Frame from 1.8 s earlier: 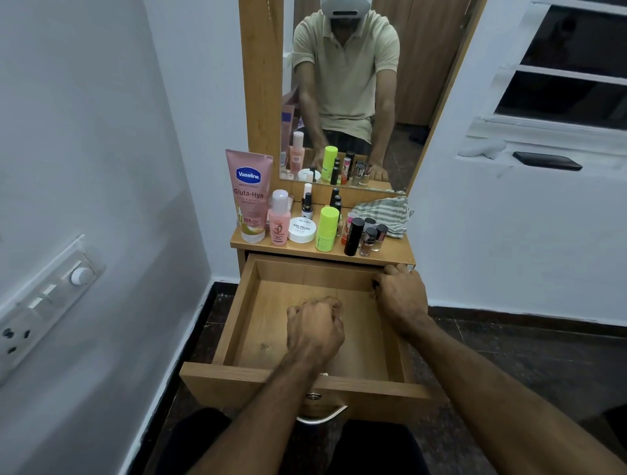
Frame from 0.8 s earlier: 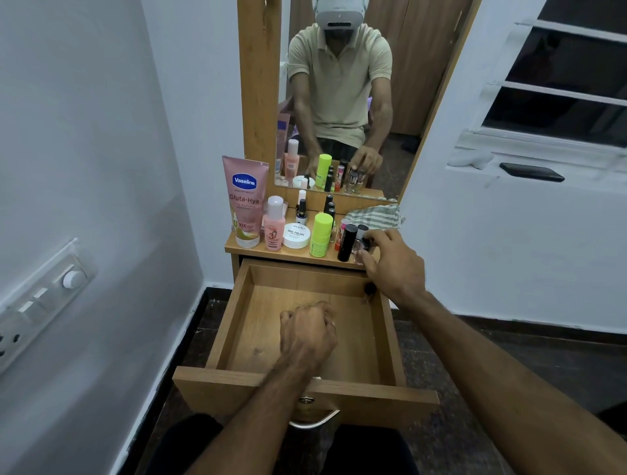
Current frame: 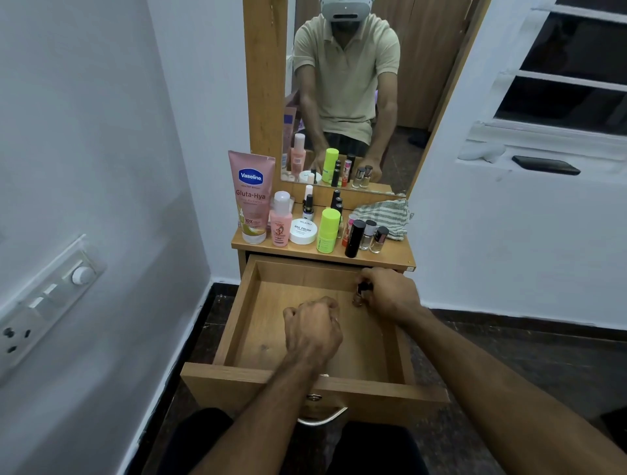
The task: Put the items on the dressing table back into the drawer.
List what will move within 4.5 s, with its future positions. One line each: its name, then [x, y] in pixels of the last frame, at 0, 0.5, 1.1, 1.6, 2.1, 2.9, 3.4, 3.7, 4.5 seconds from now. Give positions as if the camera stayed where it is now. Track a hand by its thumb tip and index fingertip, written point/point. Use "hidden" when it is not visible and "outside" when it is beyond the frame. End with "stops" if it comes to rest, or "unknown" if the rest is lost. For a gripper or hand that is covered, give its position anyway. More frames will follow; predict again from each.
small glass vial with dark cap: [379, 240] [379, 240] [379, 240] [381, 243] [366, 300] [361, 302] stops
clear vial with silver cap: [367, 235] [367, 235] [367, 235] [367, 235] [367, 235] [367, 235] [367, 235] [367, 235] [379, 264]
right hand: [365, 293]/[358, 286] [359, 293]/[356, 286] [364, 280]/[361, 283] [377, 241]/[380, 230] [369, 296]/[364, 285] [367, 300]/[362, 295] [362, 292]/[364, 291] [378, 241]/[374, 213] [379, 254]/[385, 247]

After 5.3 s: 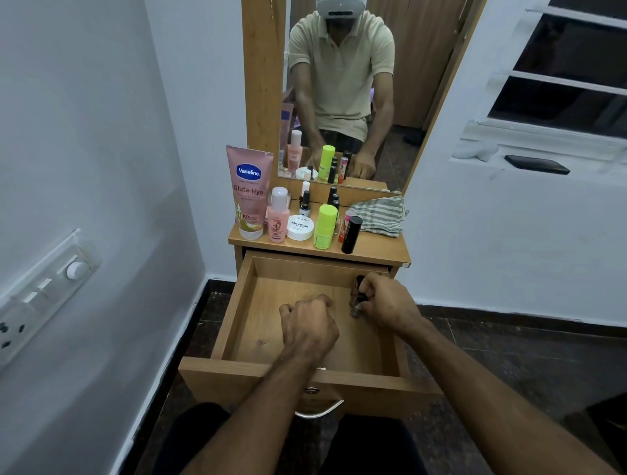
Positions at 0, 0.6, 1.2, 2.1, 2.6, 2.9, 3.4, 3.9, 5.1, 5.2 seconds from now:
black cosmetic tube: [351, 235] [351, 235] [359, 253] [348, 293] [371, 292] [381, 298] [374, 295] stops
red and pink lip balm tube: [343, 228] [343, 228] [343, 228] [343, 228] [343, 228] [343, 228] [343, 228] [343, 228] [358, 277] [353, 287]
left hand: [329, 311]/[330, 296] [327, 311]/[331, 300] [332, 309]/[334, 300] [359, 306]/[343, 293] [361, 311]/[343, 288] [351, 307]/[339, 287] [349, 308]/[336, 287] [345, 309]/[335, 285] [346, 294]/[336, 276] [351, 297]/[346, 280]
right hand: [361, 306]/[362, 295] [368, 253]/[370, 245] [365, 245]/[369, 235] [353, 288]/[350, 270] [374, 286]/[373, 272] [383, 296]/[379, 281] [378, 291]/[374, 282] [379, 292]/[373, 284] [363, 258]/[357, 256] [360, 268]/[355, 264]

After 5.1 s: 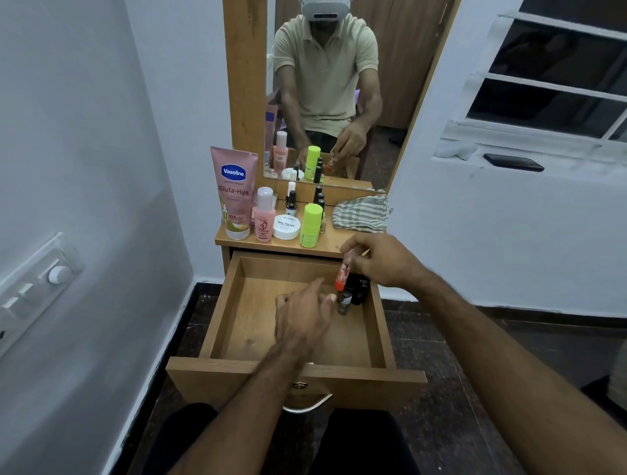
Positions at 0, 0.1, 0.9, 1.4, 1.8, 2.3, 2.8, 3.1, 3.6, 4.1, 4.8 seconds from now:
red and pink lip balm tube: [343, 273] [339, 283] [348, 292] [362, 301] [361, 301] [361, 296] stops
lime green stick container: [311, 225] [311, 225] [311, 225] [311, 225] [311, 225] [311, 225] [320, 234] [352, 281] [364, 316] stops
left hand: [332, 290]/[323, 273] [337, 293]/[332, 277] [344, 306]/[330, 287] [335, 303]/[325, 283] [334, 302]/[324, 282] [329, 299]/[322, 282] [321, 296]/[311, 274] [330, 304]/[331, 283] [325, 304]/[325, 286] [316, 297]/[312, 280] [303, 292]/[298, 275]
right hand: [347, 255]/[342, 253] [345, 265]/[340, 261] [352, 275]/[346, 269] [368, 296]/[359, 289] [363, 297]/[355, 288] [350, 240]/[343, 225] [313, 234]/[318, 214] [351, 279]/[347, 256] [368, 315]/[358, 295] [350, 285]/[352, 265] [324, 215]/[323, 212]

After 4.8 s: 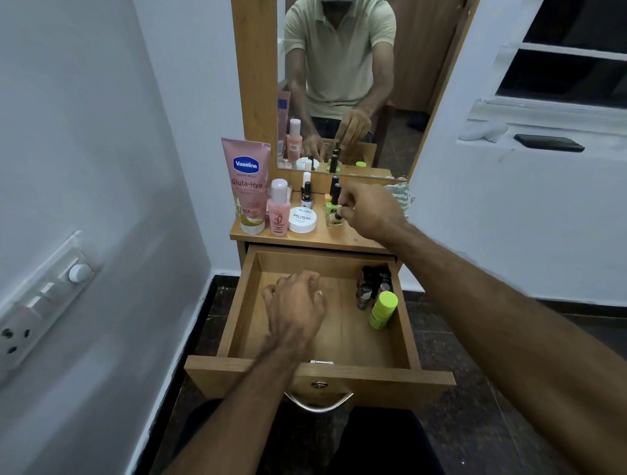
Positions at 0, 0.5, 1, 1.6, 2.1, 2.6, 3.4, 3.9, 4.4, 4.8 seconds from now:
beige nail polish bottle: [336, 213] [337, 279] [337, 280] [345, 280] [347, 279] [348, 277] [347, 278] [347, 270] stops
green nail polish bottle: [330, 206] [330, 206] [330, 206] [330, 206] [330, 206] [330, 206] [330, 206] [330, 206] [334, 243] [346, 284]
left hand: [321, 288]/[315, 270] [335, 287]/[329, 280] [332, 287]/[327, 278] [322, 288]/[317, 272] stops
right hand: [342, 207]/[341, 204] [335, 255]/[336, 254] [343, 261]/[340, 257] [348, 264]/[346, 260] [350, 264]/[349, 258] [351, 264]/[348, 260] [349, 264]/[349, 257] [341, 203]/[337, 176] [340, 219]/[337, 213] [349, 270]/[347, 264]

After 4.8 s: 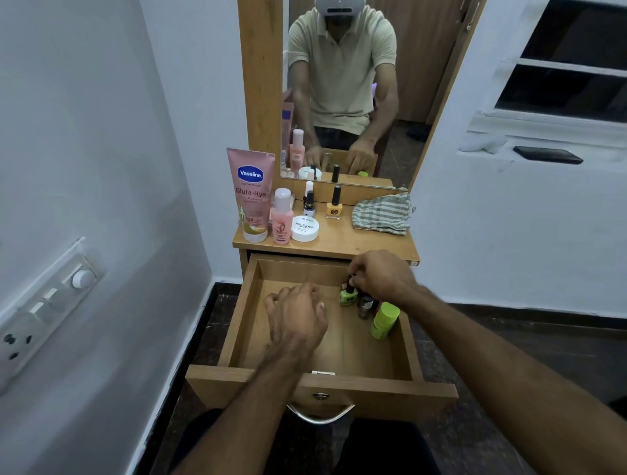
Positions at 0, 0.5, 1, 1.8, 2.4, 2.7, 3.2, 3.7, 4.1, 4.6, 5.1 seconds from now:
orange nail polish bottle: [334, 207] [334, 207] [334, 207] [334, 207] [333, 211] [338, 253] [352, 301] stops
lavender nail polish bottle with black cap: [309, 207] [309, 207] [309, 207] [309, 207] [309, 207] [309, 207] [309, 207] [309, 207] [309, 207] [309, 207] [335, 223]
left hand: [322, 299]/[317, 284] [322, 301]/[317, 284] [322, 301]/[317, 284] [322, 298]/[317, 284] [324, 300]/[318, 285] [325, 297]/[317, 278] [323, 298]/[318, 277] [322, 300]/[316, 278] [321, 297]/[312, 275] stops
right hand: [351, 278]/[348, 273] [350, 276]/[350, 274] [351, 277]/[352, 273] [333, 213]/[336, 179] [338, 197]/[337, 193] [340, 231]/[338, 226] [355, 284]/[348, 282] [352, 284]/[349, 282] [338, 266]/[341, 254] [317, 206]/[308, 184] [342, 206]/[339, 201]

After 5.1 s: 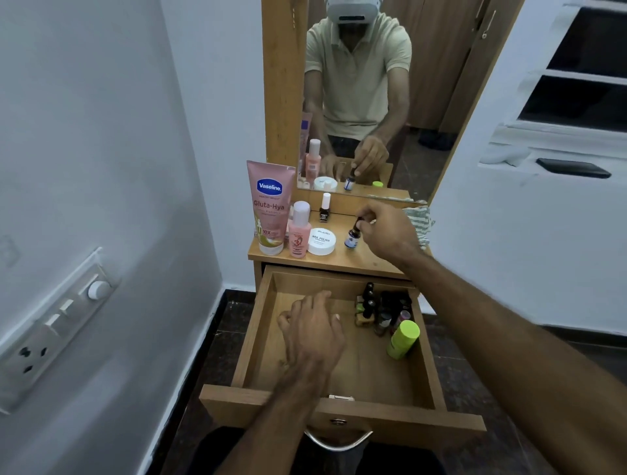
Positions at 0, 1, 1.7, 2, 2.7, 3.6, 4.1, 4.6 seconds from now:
lavender nail polish bottle with black cap: [353, 237] [376, 330] [369, 332] stops
dark nail polish bottle with white cap: [324, 209] [324, 209] [324, 209] [324, 209] [324, 209] [374, 242] [367, 307] [383, 326]
left hand: [338, 311]/[328, 286] [345, 313]/[346, 289] [340, 313]/[342, 289] [340, 313]/[339, 288] [339, 307]/[318, 275] [342, 305]/[314, 271] [361, 314]/[356, 302] [360, 323]/[358, 297]
right hand: [361, 220]/[357, 215] [381, 318]/[373, 312] [371, 319]/[365, 313] [374, 314]/[368, 309] [335, 225]/[323, 186] [375, 233]/[372, 223] [368, 297]/[363, 288] [381, 310]/[381, 304]

